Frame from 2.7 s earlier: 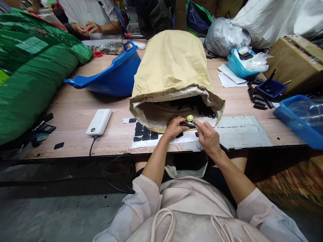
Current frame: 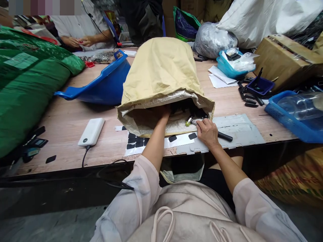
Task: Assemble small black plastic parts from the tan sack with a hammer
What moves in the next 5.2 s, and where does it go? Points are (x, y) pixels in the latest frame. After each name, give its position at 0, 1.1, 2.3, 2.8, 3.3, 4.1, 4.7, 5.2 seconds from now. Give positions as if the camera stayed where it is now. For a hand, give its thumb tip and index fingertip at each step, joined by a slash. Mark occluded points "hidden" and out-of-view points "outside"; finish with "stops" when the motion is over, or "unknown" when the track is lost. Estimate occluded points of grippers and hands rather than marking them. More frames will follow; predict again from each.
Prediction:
small yellow-faced hammer with black handle: (209, 130) (202, 137) (210, 131) (209, 131) (208, 131) (208, 130) (209, 129) (202, 137)
small black plastic part: hidden (178, 129) (180, 129) (197, 179) hidden hidden hidden hidden
right hand: (198, 126)/(196, 123) (194, 129)/(189, 123) (199, 125)/(196, 121) (199, 126)/(196, 122) (199, 126)/(195, 122) (199, 126)/(196, 122) (199, 124)/(200, 124) (194, 131)/(190, 124)

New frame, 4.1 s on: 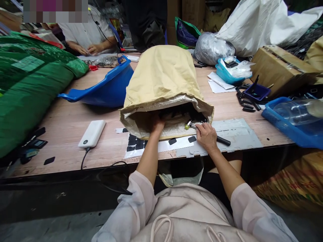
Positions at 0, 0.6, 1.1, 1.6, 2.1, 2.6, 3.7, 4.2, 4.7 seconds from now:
small yellow-faced hammer with black handle: (207, 134) (208, 133) (201, 140) (201, 143) (207, 138) (207, 133) stops
left hand: (164, 116)/(163, 113) (185, 136)/(184, 131) (185, 136)/(184, 132) stops
right hand: (198, 129)/(195, 126) (199, 128)/(199, 127) (193, 134)/(189, 128) (192, 137)/(187, 130) (198, 131)/(194, 125) (198, 128)/(196, 124) stops

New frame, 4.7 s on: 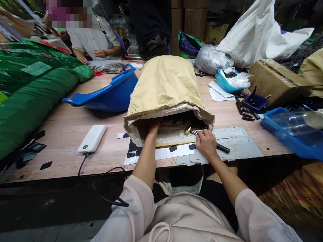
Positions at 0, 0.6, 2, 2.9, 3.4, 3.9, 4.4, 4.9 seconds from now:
small yellow-faced hammer with black handle: (207, 141) (207, 141) (208, 140) (209, 141) (206, 144) (199, 150) (202, 151) (208, 138)
left hand: (163, 117)/(164, 120) (177, 140)/(177, 137) (179, 142)/(179, 138) stops
right hand: (198, 136)/(197, 134) (198, 135)/(197, 133) (199, 136)/(197, 132) (198, 135)/(198, 132) (199, 137)/(196, 131) (191, 144)/(185, 137) (194, 144)/(189, 137) (198, 134)/(196, 130)

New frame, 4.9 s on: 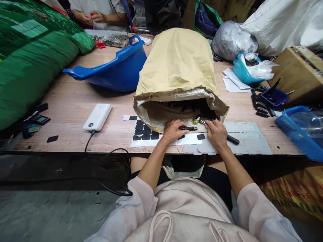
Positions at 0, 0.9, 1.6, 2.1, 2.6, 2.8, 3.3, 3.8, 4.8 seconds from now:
small yellow-faced hammer with black handle: (216, 130) (216, 131) (215, 131) (217, 131) (216, 131) (215, 131) (211, 138) (205, 141) (215, 132)
right hand: (206, 125)/(204, 122) (206, 125)/(204, 123) (206, 126)/(205, 123) (206, 125)/(205, 123) (206, 125)/(205, 123) (206, 125)/(205, 122) (202, 130)/(198, 124) (198, 134)/(192, 127) (205, 126)/(203, 122)

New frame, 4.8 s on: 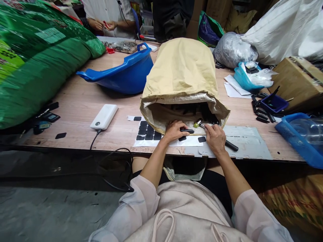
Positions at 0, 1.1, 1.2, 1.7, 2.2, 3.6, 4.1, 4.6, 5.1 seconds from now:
small yellow-faced hammer with black handle: (216, 136) (216, 136) (216, 136) (215, 136) (215, 136) (211, 145) (217, 137) stops
small black plastic part: hidden hidden hidden hidden (187, 131) (187, 130) (188, 130) (200, 158) hidden
left hand: (188, 133)/(187, 131) (202, 179)/(203, 177) (198, 122)/(199, 125) (181, 112)/(181, 109) (189, 133)/(190, 130) (189, 133)/(188, 131) (189, 133)/(188, 130) (201, 160)/(201, 158) (187, 171)/(190, 164)
right hand: (207, 129)/(204, 125) (206, 130)/(205, 126) (206, 130)/(205, 126) (206, 130)/(205, 127) (206, 130)/(205, 127) (203, 137)/(198, 130) (208, 130)/(205, 126) stops

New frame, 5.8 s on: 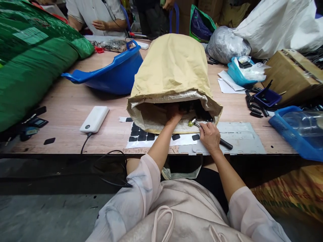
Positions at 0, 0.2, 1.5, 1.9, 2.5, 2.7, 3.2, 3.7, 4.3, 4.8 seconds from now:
small yellow-faced hammer with black handle: (210, 134) (211, 134) (202, 141) (201, 141) (205, 143) (209, 136) (212, 134) stops
small black plastic part: hidden hidden (182, 128) (181, 129) (182, 128) (182, 128) (182, 129) (191, 170) hidden hidden
right hand: (201, 128)/(199, 125) (201, 128)/(199, 125) (194, 133)/(190, 126) (193, 134)/(188, 125) (196, 134)/(192, 127) (200, 129)/(197, 123) (202, 127)/(200, 123) stops

